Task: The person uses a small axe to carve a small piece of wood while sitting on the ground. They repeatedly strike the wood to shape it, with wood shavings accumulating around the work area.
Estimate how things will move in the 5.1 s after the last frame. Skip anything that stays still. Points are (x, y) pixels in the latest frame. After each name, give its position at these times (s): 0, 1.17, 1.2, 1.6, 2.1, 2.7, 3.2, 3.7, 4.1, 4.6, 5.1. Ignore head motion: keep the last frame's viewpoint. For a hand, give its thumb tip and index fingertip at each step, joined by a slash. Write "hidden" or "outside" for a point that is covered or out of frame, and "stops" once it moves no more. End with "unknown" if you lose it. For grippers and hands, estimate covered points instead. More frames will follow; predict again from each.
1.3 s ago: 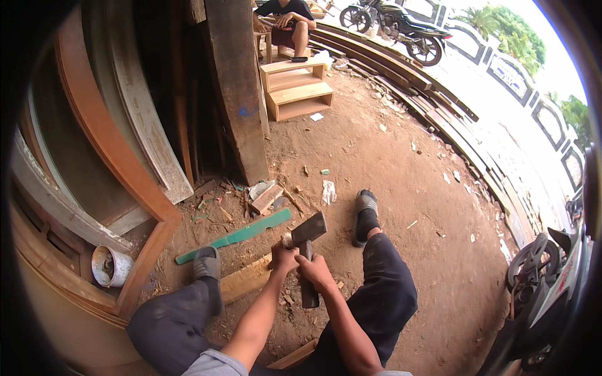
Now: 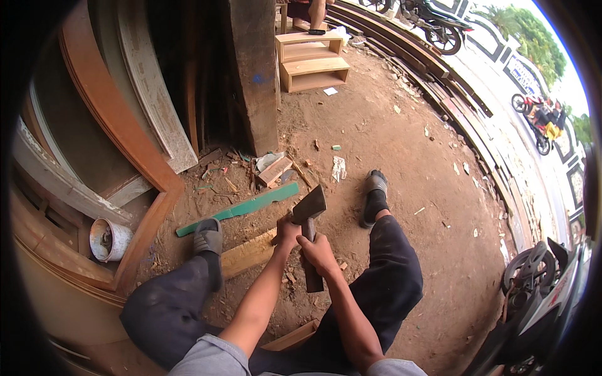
small axe with dark wooden handle: (309, 228) (347, 207) (328, 218) (377, 195) (362, 205) (364, 203) (327, 230) (310, 261) stops
chisel with frayed wooden handle: (288, 223) (302, 223) (303, 222) (307, 219) (312, 221) (313, 220) (298, 216) (271, 240) (271, 247) (264, 243) (265, 242)
left hand: (299, 221)/(298, 219) (304, 219)/(301, 220) (304, 220)/(301, 220) (310, 218)/(306, 218) (315, 221)/(309, 220) (316, 221)/(310, 220) (303, 215)/(299, 214) (270, 244)/(267, 245) (268, 255)/(265, 251) (270, 248)/(260, 246) (271, 248)/(259, 243)
right hand: (299, 236)/(304, 243) (329, 209)/(332, 215) (313, 218)/(318, 224) (366, 191)/(365, 201) (351, 205)/(351, 212) (354, 200)/(354, 208) (318, 230)/(319, 237) (301, 266)/(304, 266) stops

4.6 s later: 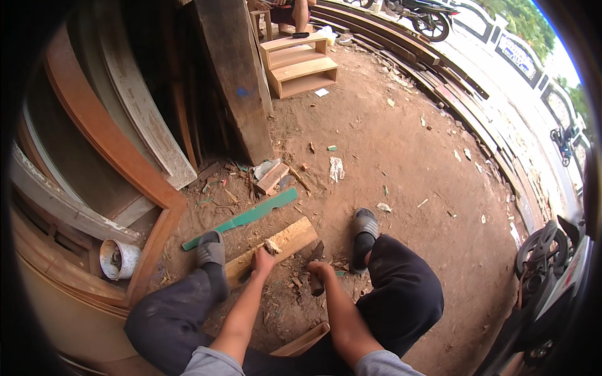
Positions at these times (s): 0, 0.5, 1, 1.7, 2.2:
chisel with frayed wooden handle: (268, 250) (269, 249) (267, 247) (271, 249) (282, 251)
left hand: (275, 254)/(265, 253) (275, 254)/(263, 251) (276, 251)/(261, 249) (279, 253)/(267, 253) (291, 252)/(283, 252)

